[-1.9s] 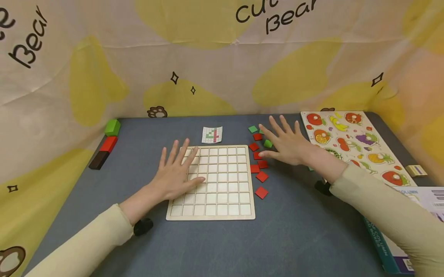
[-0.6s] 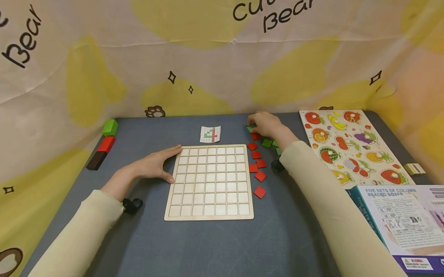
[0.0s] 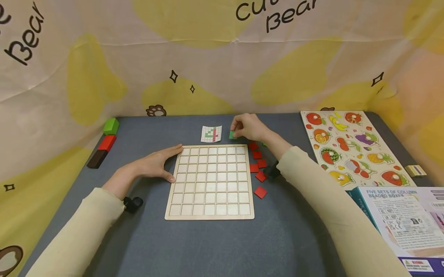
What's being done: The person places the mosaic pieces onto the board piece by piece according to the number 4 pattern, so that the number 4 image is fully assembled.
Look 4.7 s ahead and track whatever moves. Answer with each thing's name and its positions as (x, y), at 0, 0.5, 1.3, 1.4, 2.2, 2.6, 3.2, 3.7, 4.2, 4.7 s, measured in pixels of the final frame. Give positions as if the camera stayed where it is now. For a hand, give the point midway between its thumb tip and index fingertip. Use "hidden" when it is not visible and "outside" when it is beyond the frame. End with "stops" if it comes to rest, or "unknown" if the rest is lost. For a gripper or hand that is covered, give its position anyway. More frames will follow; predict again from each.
green square tile: (232, 135) (222, 151) stops
green square tile: hidden (263, 130) (263, 130) (262, 130) (219, 148) (212, 158) stops
light green square tile: (268, 143) (268, 143) (268, 143) (268, 143) (268, 143) (268, 143) (268, 143) (268, 143) (267, 143) (218, 151)
right hand: (230, 134) (219, 149) (260, 128) (261, 129) (216, 147) (209, 157) (226, 148) (265, 138) (264, 141) (217, 149)

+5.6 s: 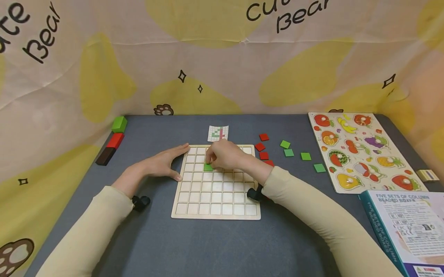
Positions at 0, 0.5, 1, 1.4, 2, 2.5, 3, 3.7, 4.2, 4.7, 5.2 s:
light green square tile: (285, 144) (285, 144) (285, 144) (283, 140) (211, 164) (197, 176) stops
green square tile: (289, 152) (289, 152) (289, 152) (289, 152) (289, 152) (289, 152) (289, 152) (288, 152) (287, 150) (223, 168) (197, 185)
right hand: (208, 165) (270, 136) (283, 144) (280, 139) (209, 161) (194, 172) (205, 170) (282, 151) (283, 150) (220, 167) (194, 183)

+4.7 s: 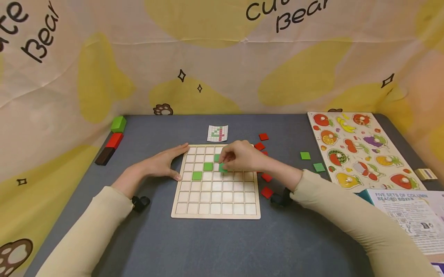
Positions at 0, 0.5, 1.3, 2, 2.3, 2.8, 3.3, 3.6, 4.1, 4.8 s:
green square tile: (223, 168) (197, 185) stops
light green square tile: (305, 155) (305, 155) (305, 155) (305, 155) (303, 155) (293, 155) (228, 173) (209, 184) stops
right hand: (220, 166) (194, 182) (196, 186) (288, 149) (299, 155) (288, 157) (223, 174) (206, 181) (204, 185) (259, 158)

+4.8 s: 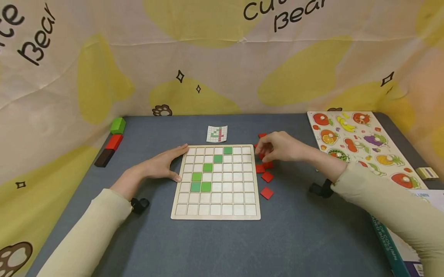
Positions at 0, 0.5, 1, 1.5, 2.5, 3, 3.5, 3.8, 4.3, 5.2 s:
green square tile: (319, 167) (319, 167) (314, 165) (294, 167) (217, 187) stops
red square tile: (262, 135) (262, 135) (262, 135) (262, 135) (262, 135) (262, 135) (262, 135) (262, 135) (265, 134) (228, 159)
right hand: (259, 158) (305, 161) (308, 167) (284, 163) (211, 183) (212, 184) (244, 141) (259, 133) (261, 135) (225, 157)

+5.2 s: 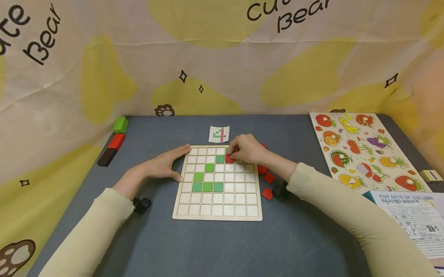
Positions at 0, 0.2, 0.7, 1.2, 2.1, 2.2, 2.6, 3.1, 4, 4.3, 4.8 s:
red square tile: (261, 147) (261, 147) (261, 147) (263, 145) (229, 167) stops
red square tile: (265, 156) (265, 156) (265, 156) (265, 156) hidden hidden hidden (265, 155) (229, 174) stops
right hand: (227, 158) (230, 157) (257, 146) (261, 146) (227, 165) (227, 166) (231, 165) (261, 155) (228, 172) (226, 176) (251, 159)

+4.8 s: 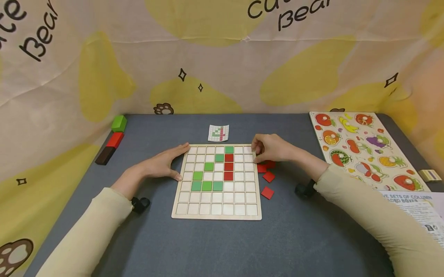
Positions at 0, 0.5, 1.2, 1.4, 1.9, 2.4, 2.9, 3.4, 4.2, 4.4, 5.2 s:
red square tile: (262, 168) (261, 168) (229, 184) stops
red square tile: (270, 164) (270, 164) (270, 164) (270, 164) (270, 164) (270, 164) (270, 164) (257, 160) (228, 197) stops
red square tile: (269, 177) (269, 177) (269, 177) (269, 177) (269, 177) (269, 177) (269, 177) (269, 177) (269, 177) (268, 175) (263, 167)
right hand: (251, 158) (260, 168) (227, 181) (225, 185) (226, 184) (227, 185) (258, 162) (256, 163) (228, 195) (237, 183) (261, 170)

